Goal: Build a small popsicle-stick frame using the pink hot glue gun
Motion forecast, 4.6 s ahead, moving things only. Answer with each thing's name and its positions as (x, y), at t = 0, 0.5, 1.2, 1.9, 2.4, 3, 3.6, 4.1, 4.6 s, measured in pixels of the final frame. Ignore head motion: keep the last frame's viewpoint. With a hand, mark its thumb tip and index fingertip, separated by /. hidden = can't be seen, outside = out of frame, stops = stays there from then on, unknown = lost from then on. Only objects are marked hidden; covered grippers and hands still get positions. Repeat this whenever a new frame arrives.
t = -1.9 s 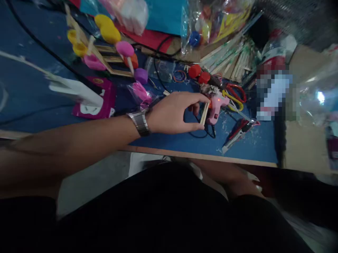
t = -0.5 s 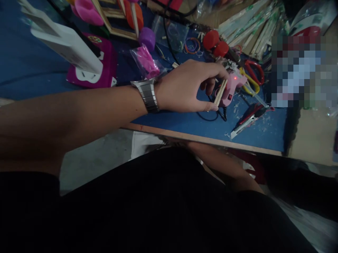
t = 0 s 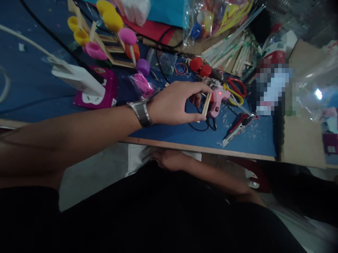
small wooden popsicle-stick piece: (206, 105) (206, 90) (206, 85) (204, 102) (208, 103) stops
left hand: (202, 118)/(213, 96) (207, 106)/(212, 77) (205, 103)/(221, 69) (208, 117)/(209, 93) (207, 120)/(214, 96) (207, 123)/(217, 94) (207, 122)/(216, 94) (209, 123)/(218, 94) (209, 123)/(220, 93)
right hand: (156, 160)/(156, 161) (241, 140)/(238, 139) (212, 96)/(211, 92) (212, 112)/(206, 112) (211, 116)/(210, 114) (215, 112)/(220, 108) (208, 117)/(213, 111) (209, 113)/(214, 111) (208, 112)/(214, 108)

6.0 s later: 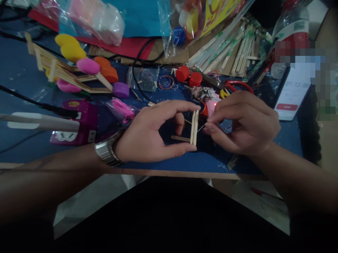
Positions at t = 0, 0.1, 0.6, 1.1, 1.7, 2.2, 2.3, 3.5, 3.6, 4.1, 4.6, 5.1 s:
right hand: (202, 123)/(207, 124) (202, 122)/(208, 124) (203, 118)/(209, 121) (210, 114)/(210, 120) (213, 112)/(210, 118) (211, 111)/(216, 113) (212, 110)/(214, 114) (220, 102)/(221, 108) (221, 102)/(221, 107) (224, 99)/(225, 103) (225, 96)/(226, 101) (227, 94)/(227, 97)

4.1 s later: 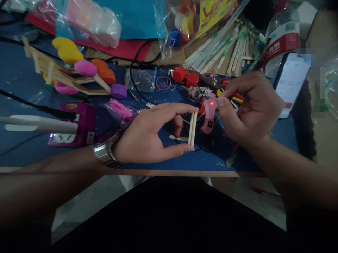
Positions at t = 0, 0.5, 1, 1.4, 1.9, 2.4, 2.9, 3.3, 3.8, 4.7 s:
right hand: (220, 98)/(221, 102) (221, 96)/(222, 100) (222, 94)/(223, 96) (226, 94)/(224, 95) (227, 92)/(227, 92) (225, 89)/(230, 92) (219, 107)/(220, 103) (230, 97)/(215, 91) (197, 125)/(197, 120) (198, 122)/(203, 121)

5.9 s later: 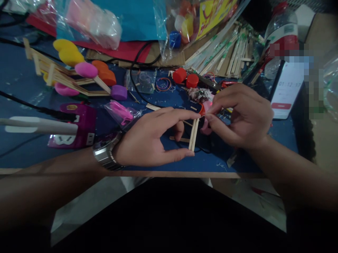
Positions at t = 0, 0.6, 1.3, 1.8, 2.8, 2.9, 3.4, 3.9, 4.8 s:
left hand: (193, 151)/(205, 122) (193, 151)/(205, 120) (194, 152)/(208, 125) (194, 151)/(210, 124) (195, 153)/(205, 123) (194, 153)/(204, 123) (193, 151)/(205, 124) (194, 151)/(209, 121) (192, 145)/(216, 117)
right hand: (203, 114)/(207, 116) (198, 124)/(201, 121) (201, 122)/(206, 126) (208, 117)/(212, 120) (205, 119)/(208, 121) (201, 124)/(206, 124) (202, 118)/(204, 125) (210, 109)/(215, 113) (203, 122)/(206, 125)

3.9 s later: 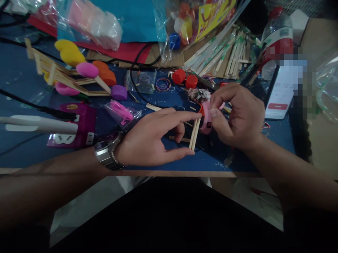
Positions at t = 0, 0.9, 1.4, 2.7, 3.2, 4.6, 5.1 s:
small wooden popsicle-stick piece: (195, 134) (197, 132) (196, 131) (186, 115) (175, 113) (178, 100) (182, 108)
pink hot glue gun: (206, 108) (206, 108) (206, 108) (209, 108) (211, 91) (234, 103) (237, 112)
left hand: (193, 150)/(207, 120) (191, 144)/(214, 117) (194, 150)/(213, 118) (192, 139)/(193, 99) (190, 147)/(187, 75) (187, 128)/(186, 92) (188, 132)/(189, 103)
right hand: (209, 109)/(213, 112) (202, 122)/(205, 125) (214, 111)/(216, 118) (196, 122)/(202, 100) (209, 112)/(222, 100) (221, 120)/(225, 129) (218, 130)/(215, 123)

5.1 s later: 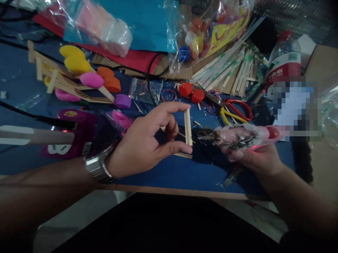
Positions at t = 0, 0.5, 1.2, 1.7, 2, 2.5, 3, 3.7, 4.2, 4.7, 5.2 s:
small wooden popsicle-stick piece: (188, 128) (188, 128) (190, 130) (190, 130) (189, 129) (190, 131) (190, 130) (190, 132) (190, 132) (190, 135) (191, 135)
pink hot glue gun: (245, 138) (240, 142) (238, 142) (243, 141) (241, 143) (239, 142) (240, 143) stops
left hand: (192, 153)/(196, 125) (192, 152)/(201, 111) (193, 148)/(196, 111) (197, 155)/(195, 111) (196, 152)/(195, 112) (196, 157)/(192, 113) (196, 151)/(193, 114) (198, 156)/(193, 114) (197, 157)/(193, 115) (199, 159)/(194, 116) (199, 158)/(195, 117)
right hand: (223, 153)/(220, 144) (219, 159)/(219, 153) (220, 159)/(215, 147) (224, 159)/(221, 147) (221, 160)/(216, 148) (219, 160)/(217, 145) (218, 159)/(217, 146) (217, 161)/(210, 149) (218, 160)/(214, 147) (217, 158)/(212, 145) (218, 158)/(215, 143)

